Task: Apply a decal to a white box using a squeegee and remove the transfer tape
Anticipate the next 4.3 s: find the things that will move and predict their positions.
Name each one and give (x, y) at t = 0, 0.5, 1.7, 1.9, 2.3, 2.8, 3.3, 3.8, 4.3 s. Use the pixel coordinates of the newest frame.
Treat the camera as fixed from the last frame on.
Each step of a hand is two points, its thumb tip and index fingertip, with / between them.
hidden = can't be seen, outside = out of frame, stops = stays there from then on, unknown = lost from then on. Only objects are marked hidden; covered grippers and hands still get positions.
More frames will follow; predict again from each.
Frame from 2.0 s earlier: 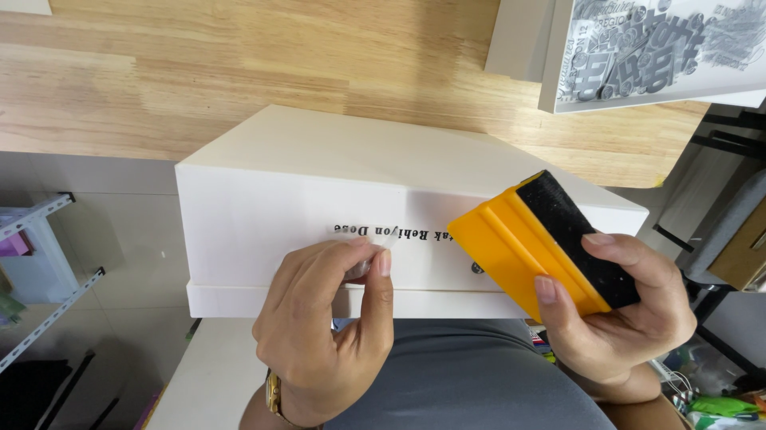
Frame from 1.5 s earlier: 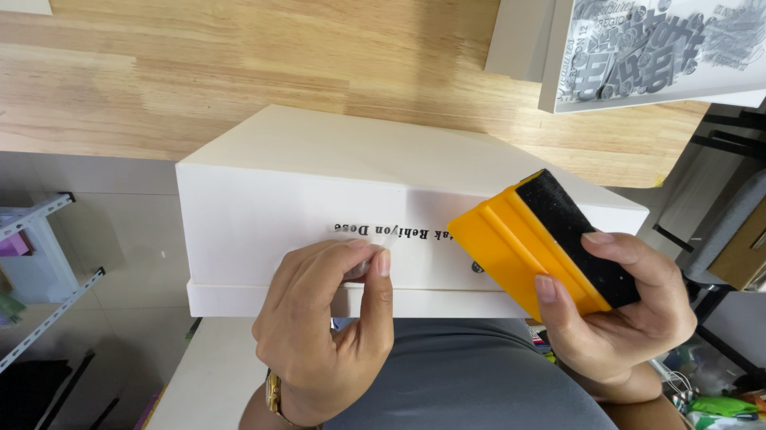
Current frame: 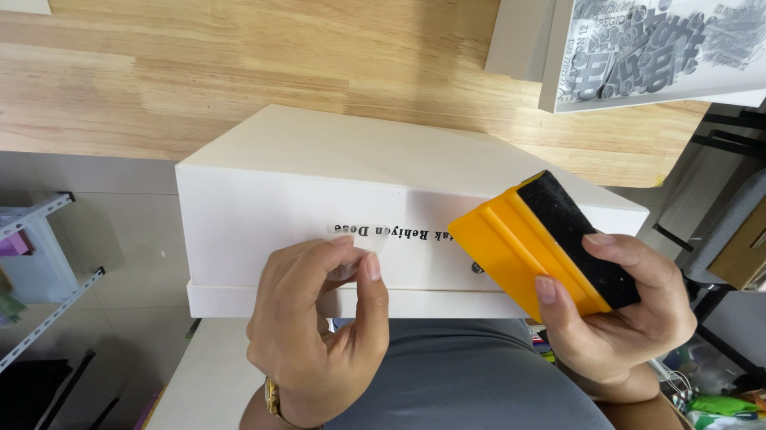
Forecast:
clear transfer tape strip: (361, 248) (355, 250) (369, 246) (370, 248) (365, 251) (358, 250) (358, 252) (353, 256) (348, 257)
left hand: (358, 249)/(345, 248) (354, 253)/(338, 248) (352, 256)/(352, 239) (352, 255)/(352, 242) (347, 260)/(347, 247) (333, 262)/(340, 248) (327, 269)/(342, 256) (325, 277)/(344, 262) (322, 280)/(340, 267)

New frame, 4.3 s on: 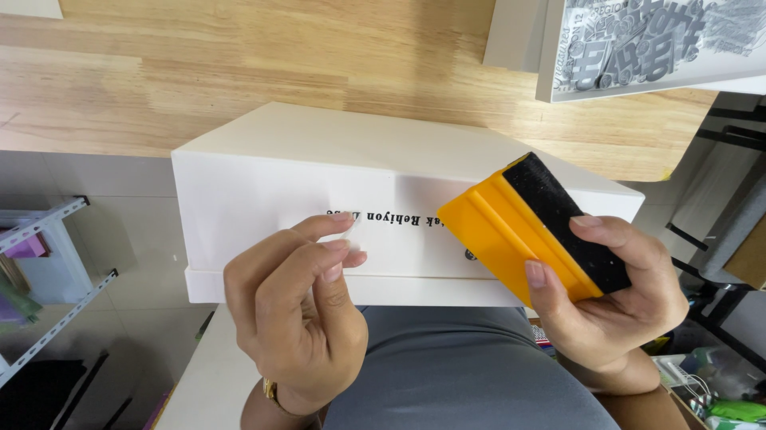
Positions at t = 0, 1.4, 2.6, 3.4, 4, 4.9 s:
orange squeegee with black felt edge: (533, 232) (531, 231) (594, 231) (740, 263) (494, 228) (465, 196)
clear transfer tape strip: (339, 235) (322, 246) (292, 290) (319, 427) hidden hidden
left hand: (313, 257)/(331, 245) (293, 281)/(307, 263) (236, 400)/(236, 360) outside/(284, 409) (364, 378)/(365, 372) (349, 341)/(362, 330)
right hand: (543, 258)/(587, 228) (542, 260)/(587, 229) (632, 284)/(661, 230) outside/(762, 232) (484, 224)/(503, 171) (459, 193)/(481, 134)

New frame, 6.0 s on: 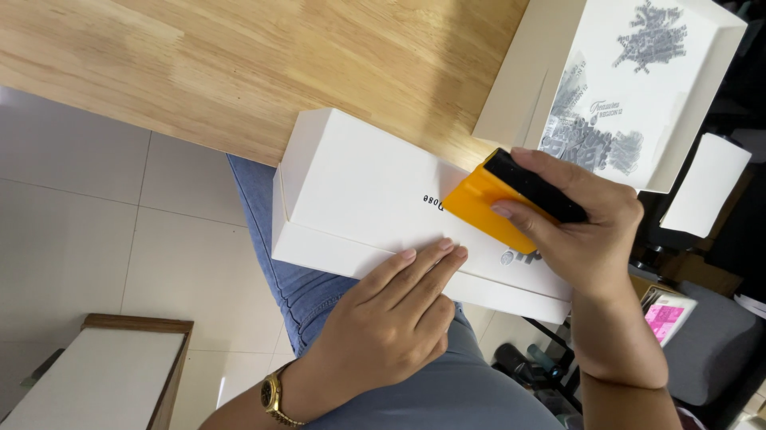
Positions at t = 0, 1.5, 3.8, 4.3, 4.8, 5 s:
white box with dti logo: (429, 217) (504, 244) hidden (534, 231) (509, 222) (507, 222)
orange squeegee with black felt edge: (507, 201) (596, 259) (536, 192) stops
left hand: (446, 310)/(438, 306) (467, 282)/(452, 300) unknown
right hand: (497, 201)/(523, 159) (618, 260)/(628, 248) (589, 255)/(580, 266) (600, 278)/(610, 279) (745, 236)/(619, 187) (731, 256)/(599, 199)

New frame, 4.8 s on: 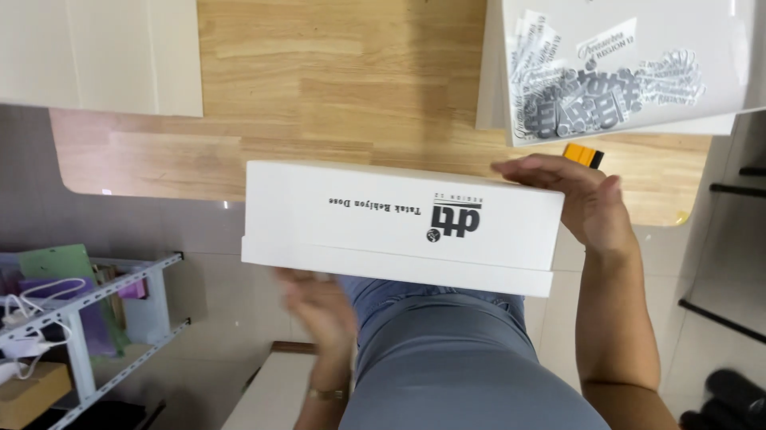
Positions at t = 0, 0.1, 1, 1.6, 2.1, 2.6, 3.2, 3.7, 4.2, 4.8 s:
white box with dti logo: (402, 223) (389, 224) (335, 226) (339, 237) (318, 238) (313, 213) (325, 192) (309, 193) stops
left hand: (279, 285)/(271, 250) (322, 280)/(301, 232) (340, 217)/(307, 123) (349, 239)/(361, 142) (270, 316)/(197, 211) (325, 284)/(262, 228) (358, 260)/(302, 220) (339, 256)/(303, 219) (339, 254)/(301, 220) (347, 254)/(303, 219)
right hand: (611, 182)/(518, 169) (577, 206)/(489, 185) (393, 422)/(371, 311) (395, 309)/(400, 248) (470, 230)/(481, 206) (364, 280)/(376, 273) (362, 263)/(372, 256) (363, 262)/(375, 260) (369, 256)/(374, 253) (362, 260)/(370, 255)

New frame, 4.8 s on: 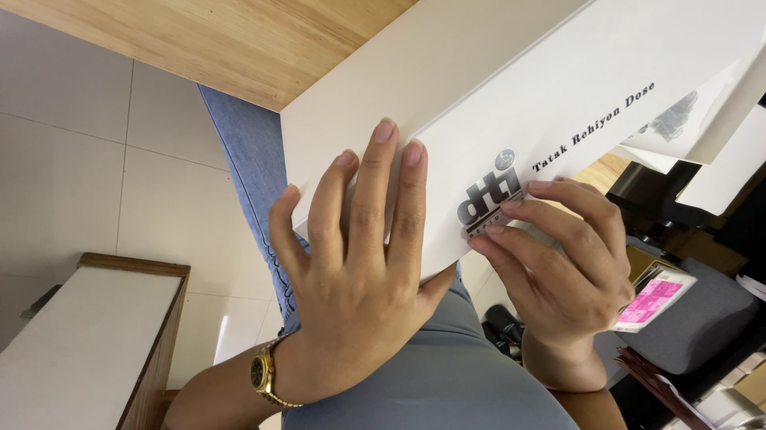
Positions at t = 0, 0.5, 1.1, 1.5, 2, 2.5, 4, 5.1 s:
white box with dti logo: (515, 122) (520, 125) (521, 129) (491, 136) (482, 142) stops
left hand: (449, 218)/(414, 146) (444, 216)/(414, 147) (467, 224)/(414, 146) (450, 224)/(412, 148) (438, 212)/(410, 151) (422, 210)/(409, 151) (431, 212)/(412, 153) (418, 217)/(410, 154)
right hand: (470, 232)/(493, 230) (508, 239)/(512, 227) (478, 236)/(483, 235) (481, 232)/(481, 227) (488, 240)/(482, 235) (486, 237)/(484, 229) stops

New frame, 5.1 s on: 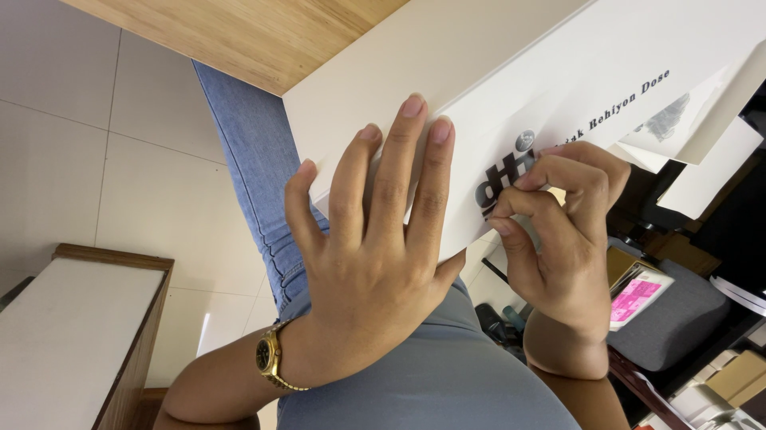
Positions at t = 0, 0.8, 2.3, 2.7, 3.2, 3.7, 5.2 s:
white box with dti logo: (524, 111) (524, 112) (540, 121) (581, 109) (566, 120) (554, 123) (556, 121)
left hand: (437, 196)/(440, 125) (432, 192)/(439, 126) (510, 254)/(472, 143) (531, 199)/(514, 223) (527, 181)/(520, 203) (516, 179)/(502, 214) (508, 182)/(500, 214)
right hand: (507, 211)/(500, 208) (511, 207)/(501, 209) (649, 232)/(620, 211) (645, 241)/(637, 231) (625, 237)/(606, 231) (619, 231)/(596, 228) (621, 229)/(599, 226)

